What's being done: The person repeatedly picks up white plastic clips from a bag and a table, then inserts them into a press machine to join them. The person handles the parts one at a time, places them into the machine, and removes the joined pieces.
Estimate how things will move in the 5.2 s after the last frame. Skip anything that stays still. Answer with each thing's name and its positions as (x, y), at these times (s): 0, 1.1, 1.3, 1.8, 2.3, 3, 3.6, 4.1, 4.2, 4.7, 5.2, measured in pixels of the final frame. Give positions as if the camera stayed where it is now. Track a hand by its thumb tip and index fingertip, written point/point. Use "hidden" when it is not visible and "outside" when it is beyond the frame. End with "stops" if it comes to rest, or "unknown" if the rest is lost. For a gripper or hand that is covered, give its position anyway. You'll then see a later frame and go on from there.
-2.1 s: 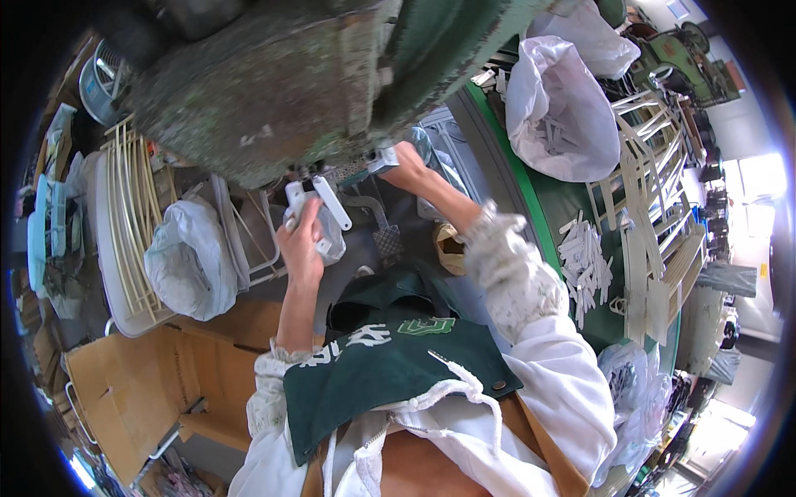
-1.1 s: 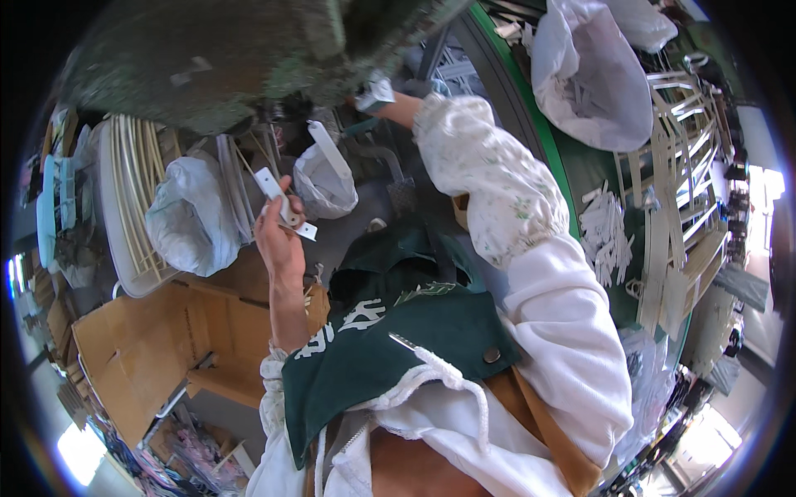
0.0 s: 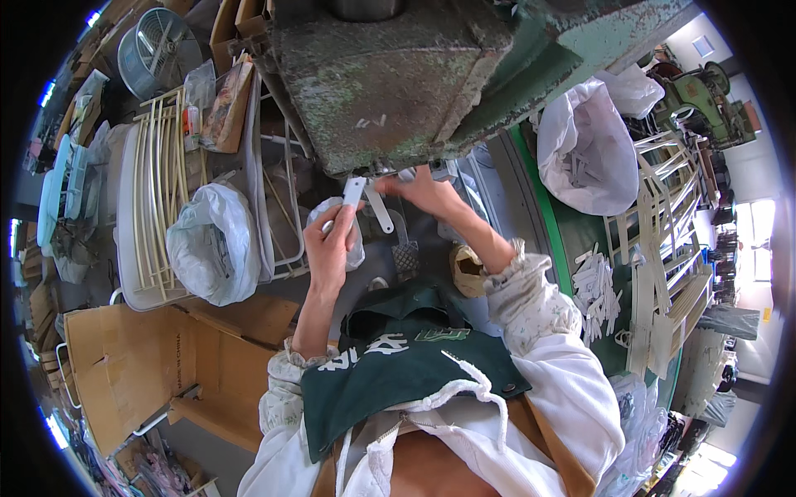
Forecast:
flat white strip with holes: (379, 209) (387, 200) (452, 174) hidden hidden hidden hidden hidden hidden hidden hidden
white channel clip: (352, 199) (353, 194) (418, 162) hidden hidden hidden hidden hidden hidden hidden hidden
flat white strip with holes: hidden hidden hidden (422, 182) (381, 192) (376, 208) (376, 208) (376, 208) (376, 208) (376, 208) (386, 205)
white channel clip: (328, 226) (319, 215) (335, 267) (345, 281) (335, 201) (348, 197) (353, 203) (344, 205) (347, 207) (349, 201) (363, 193)
bunch of flat white strips: (435, 173) (415, 193) (472, 191) (439, 222) (395, 223) (433, 181) (440, 169) hidden hidden hidden (406, 198)
left hand: (351, 206)/(363, 205) (349, 202)/(355, 212) (321, 223)/(344, 227) (338, 284)/(347, 278) (343, 207)/(346, 203) (368, 196)/(366, 203) (345, 210)/(363, 205) (346, 214)/(351, 213) (348, 216)/(353, 216) (346, 214)/(352, 208) (358, 200)/(365, 206)
right hand: (378, 187)/(388, 181) (389, 207)/(393, 217) (451, 187)/(443, 193) (421, 196)/(414, 198) (383, 195)/(380, 217) (384, 164)/(387, 155) (400, 156)/(396, 149) (399, 156)/(393, 145) (399, 162)/(394, 153) (377, 179)/(377, 179) (388, 205)/(386, 206)

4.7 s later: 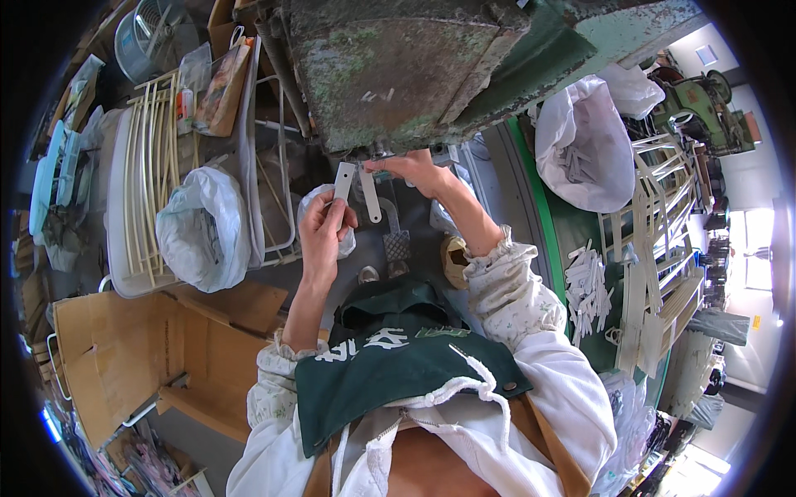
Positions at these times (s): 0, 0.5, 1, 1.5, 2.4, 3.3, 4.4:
flat white strip with holes: (369, 195) (381, 191) (381, 188) (554, 148) hidden hidden hidden
white channel clip: (343, 186) (357, 179) (347, 182) (539, 120) hidden hidden hidden
white channel clip: hidden hidden hidden hidden hidden (192, 226) (368, 224)
bunch of flat white strips: hidden (401, 184) (405, 184) (554, 184) hidden hidden hidden
left hand: (339, 199)/(346, 194) (353, 186)/(359, 192) (343, 185)/(347, 198) (322, 201)/(347, 206) (335, 192)/(343, 200) (201, 228)/(208, 230) (350, 226)/(371, 245)
right hand: (372, 165)/(372, 165) (383, 191)/(380, 192) (388, 194)/(392, 204) (550, 163)/(540, 165) (406, 163)/(411, 168) (402, 166)/(404, 155) (387, 213)/(381, 202)

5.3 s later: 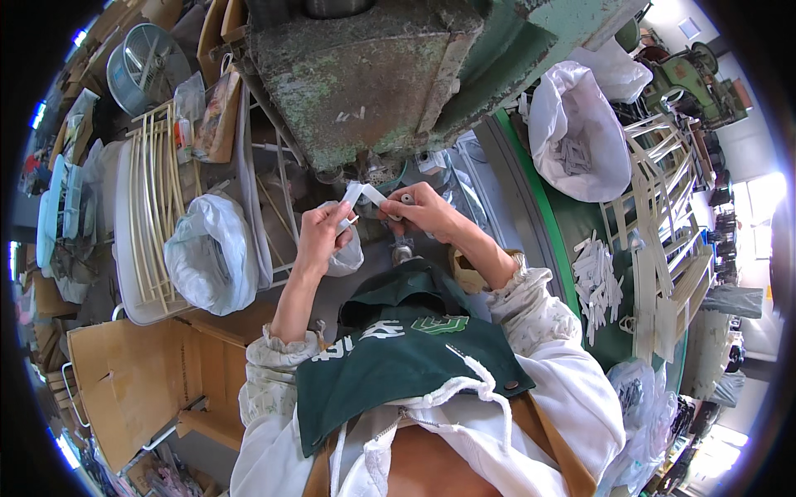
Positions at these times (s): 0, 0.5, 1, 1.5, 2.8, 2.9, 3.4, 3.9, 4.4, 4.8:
flat white strip with holes: (379, 200) (474, 156) hidden hidden hidden hidden hidden hidden hidden hidden
white channel clip: (350, 199) (449, 145) hidden hidden hidden hidden hidden hidden hidden hidden
white channel clip: (346, 224) (326, 247) (333, 210) (330, 200) (329, 214) (338, 198) (350, 194) (344, 199) hidden hidden
left hand: (347, 201)/(353, 221) (314, 224)/(346, 239) (353, 198)/(362, 198) (356, 191)/(355, 199) (329, 220)/(336, 215) (337, 206)/(344, 198) (342, 207)/(347, 217) (339, 204)/(343, 214) (322, 219)/(337, 207) (360, 204)/(352, 186)
right hand: (382, 204)/(382, 216) (484, 172)/(472, 179) (379, 194)/(381, 187) (380, 191)/(378, 188) (357, 178)/(366, 180) (366, 192)/(375, 189) (380, 209)/(382, 223) (378, 208)/(379, 223) (417, 173)/(406, 172) (378, 176)/(375, 170)

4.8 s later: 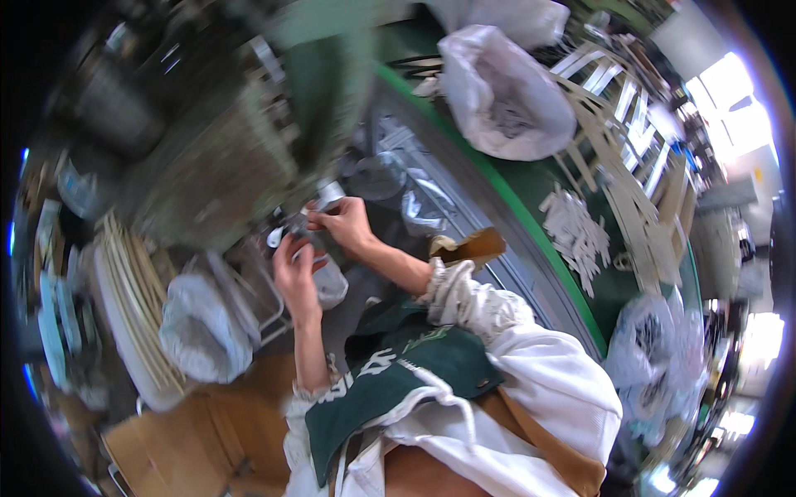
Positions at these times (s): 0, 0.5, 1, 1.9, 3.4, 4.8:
bunch of flat white strips: hidden hidden (568, 207) (449, 203) hidden hidden
left hand: (304, 247)/(293, 233) (381, 237)/(383, 226) (454, 232)/(458, 227) (458, 209)/(453, 200) (320, 239)/(333, 241) (216, 304)/(209, 295)
right hand: (314, 214)/(310, 209) (534, 161)/(538, 156) (556, 203)/(564, 203) (433, 217)/(428, 206) (341, 207)/(337, 200) (377, 203)/(372, 195)

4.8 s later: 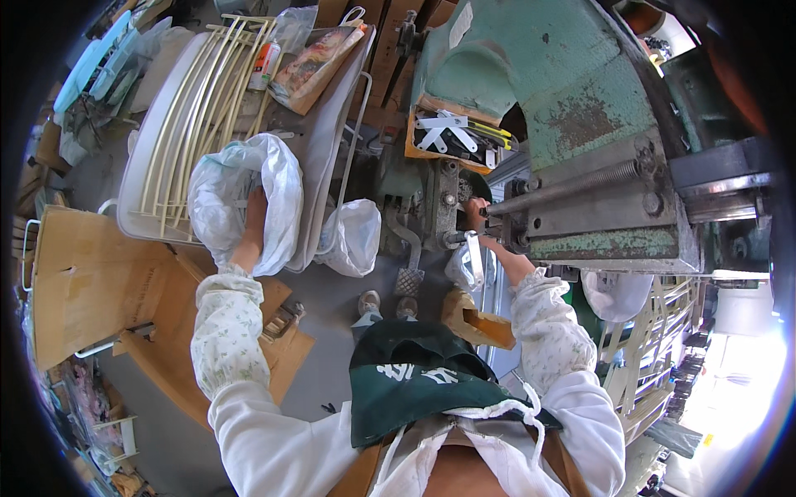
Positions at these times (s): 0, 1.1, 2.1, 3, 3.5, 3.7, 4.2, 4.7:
flat white strip with holes: (475, 257) (475, 257) (475, 257) (469, 249) (471, 252) (471, 252) (626, 270) hidden
white channel clip: hidden (225, 200) (451, 265) (450, 239) (447, 240) (445, 240) (635, 254) hidden
bunch of white channel clips: hidden (229, 228) (424, 283) (413, 240) (407, 239) (407, 238) (384, 280) (414, 282)
bunch of flat white strips: hidden hidden (507, 250) (492, 260) (498, 260) (498, 257) (627, 283) (502, 246)
left hand: (275, 193)/(275, 178) (232, 209)/(239, 208) (445, 272)/(445, 274) (445, 241)/(443, 246) (441, 245)/(439, 249) (440, 244)/(436, 250) (400, 269)/(398, 276) (433, 262)/(435, 258)
right hand: (483, 246)/(485, 237) (472, 214)/(478, 204) (479, 258)/(480, 256) (470, 259)/(464, 263) (475, 260)/(466, 272) (473, 260)/(466, 271) (619, 275)/(620, 272) (484, 244)/(481, 248)

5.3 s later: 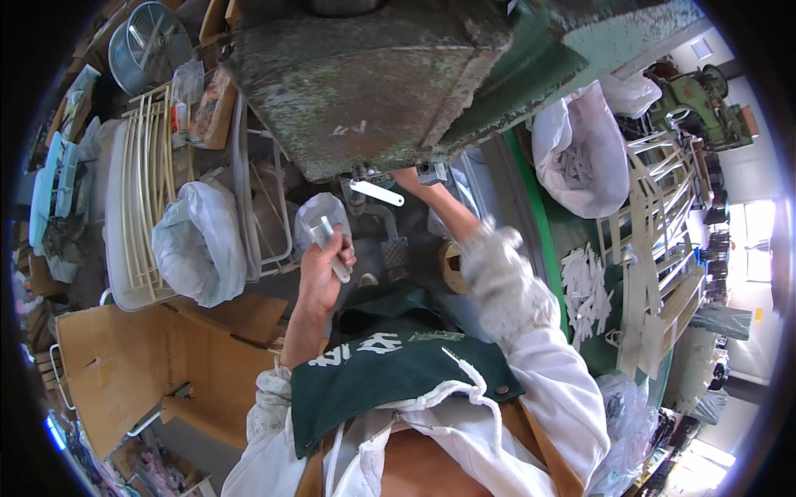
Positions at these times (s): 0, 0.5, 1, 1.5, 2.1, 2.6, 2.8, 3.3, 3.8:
flat white strip with holes: (377, 193) (377, 193) (377, 193) (377, 193) (377, 201) (371, 201) (370, 199) (506, 155) hidden
white channel clip: hidden (347, 228) (339, 230) (331, 218) (348, 189) (341, 202) (339, 199) (489, 132) hidden
bunch of white channel clips: (330, 248) (328, 249) (330, 252) (313, 230) (325, 192) (308, 214) (306, 210) (289, 245) (323, 230)
bunch of flat white strips: (432, 173) (431, 173) hidden hidden (386, 183) (397, 201) (397, 197) (522, 174) hidden
left hand: (340, 234)/(344, 224) (340, 238)/(352, 226) (334, 236)/(346, 222) (327, 220)/(332, 204) (350, 188)/(351, 172) (336, 211)/(340, 215) (335, 208)/(339, 212) (282, 232)/(305, 224) (329, 221)/(331, 211)
right hand: (390, 161)/(389, 155) (376, 166)/(375, 160) (365, 184)/(362, 171) (358, 177)/(359, 161) (368, 200)/(376, 210) (375, 211)/(378, 224) (375, 208)/(381, 223) (507, 173)/(499, 172) (377, 189)/(374, 204)

